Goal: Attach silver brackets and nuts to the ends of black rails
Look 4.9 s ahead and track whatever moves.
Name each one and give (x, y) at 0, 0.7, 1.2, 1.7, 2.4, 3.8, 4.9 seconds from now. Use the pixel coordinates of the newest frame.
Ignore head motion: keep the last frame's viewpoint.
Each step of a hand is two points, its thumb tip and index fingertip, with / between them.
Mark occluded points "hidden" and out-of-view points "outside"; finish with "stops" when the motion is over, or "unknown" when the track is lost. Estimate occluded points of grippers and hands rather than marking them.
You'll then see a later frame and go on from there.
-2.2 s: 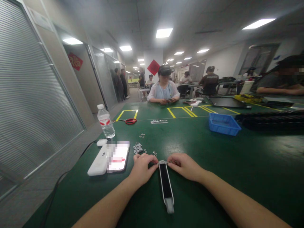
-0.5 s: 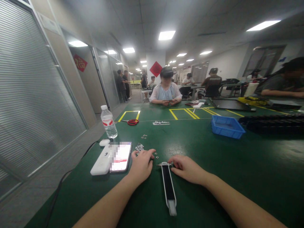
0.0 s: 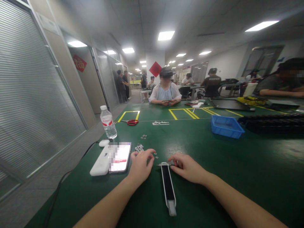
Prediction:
small silver nut: (155, 155) (163, 165) (164, 165) (164, 164) (164, 163) (159, 165) (159, 166)
left hand: (152, 159)/(156, 154) (165, 168)/(165, 162) (166, 168)/(163, 162) (167, 168)/(162, 161) (163, 167)/(163, 164) (157, 167)/(158, 168) (157, 167)/(159, 167)
right hand: (173, 167)/(169, 164) (166, 170)/(164, 170) (167, 169)/(164, 168) (169, 167)/(164, 167) (170, 167)/(165, 167) (174, 166)/(168, 164) (172, 167)/(168, 165)

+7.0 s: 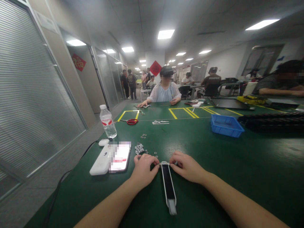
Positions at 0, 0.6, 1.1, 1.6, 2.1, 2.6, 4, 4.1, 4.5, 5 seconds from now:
small silver nut: (157, 156) (157, 156) (157, 156) (157, 156) hidden hidden hidden hidden hidden (155, 163)
left hand: (157, 165)/(159, 167) (157, 165)/(159, 166) (157, 166)/(159, 166) (147, 165)/(159, 154) (152, 164)/(158, 160) (151, 165)/(157, 162) (150, 163)/(156, 163) (150, 162)/(156, 162) (149, 162)/(156, 162) (153, 164)/(157, 162)

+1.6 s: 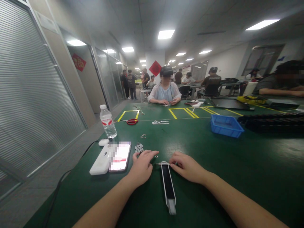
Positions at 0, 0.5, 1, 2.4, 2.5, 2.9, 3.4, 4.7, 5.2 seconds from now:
small silver nut: (157, 156) hidden hidden hidden hidden hidden (155, 163) stops
left hand: (147, 165)/(159, 154) (152, 164)/(158, 160) (151, 165)/(156, 162) (150, 162)/(156, 163) (150, 162)/(156, 162) (149, 162)/(155, 162) (153, 164)/(156, 162) (155, 162)/(156, 159) (154, 165)/(157, 161)

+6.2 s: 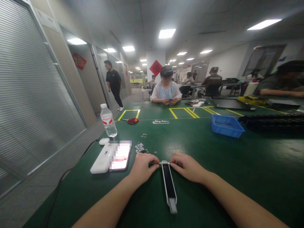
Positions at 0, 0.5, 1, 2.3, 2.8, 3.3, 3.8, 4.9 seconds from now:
small silver nut: (156, 152) (156, 152) hidden hidden hidden hidden hidden (166, 164)
left hand: (157, 166)/(159, 165) (159, 165)/(160, 165) (156, 167)/(160, 155) (152, 162)/(153, 159) (152, 162)/(153, 162) (152, 162)/(153, 163) (151, 161)/(155, 161) (164, 166)/(163, 167)

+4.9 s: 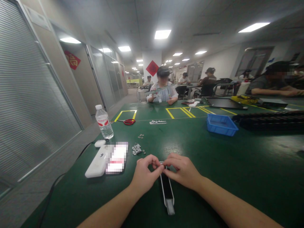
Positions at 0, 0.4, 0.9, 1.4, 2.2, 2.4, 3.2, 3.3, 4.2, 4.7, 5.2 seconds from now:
small silver nut: (162, 165) (162, 165) (163, 165) (157, 163) stops
left hand: (161, 167)/(159, 168) (161, 166)/(160, 168) (161, 167)/(161, 168) (155, 165)/(156, 164) stops
right hand: (164, 168)/(163, 168) (165, 167)/(162, 167) (166, 168)/(162, 168) (172, 165)/(169, 165) (171, 166)/(169, 166) stops

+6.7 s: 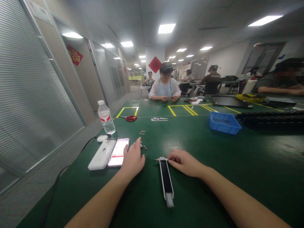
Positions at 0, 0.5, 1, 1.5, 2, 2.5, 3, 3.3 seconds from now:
left hand: (142, 155)/(141, 138) (145, 157)/(147, 144) (153, 166)/(156, 154) (155, 163)/(156, 158) (157, 162)/(156, 158) (151, 168)/(157, 159) (155, 167)/(157, 161) (156, 167)/(158, 161)

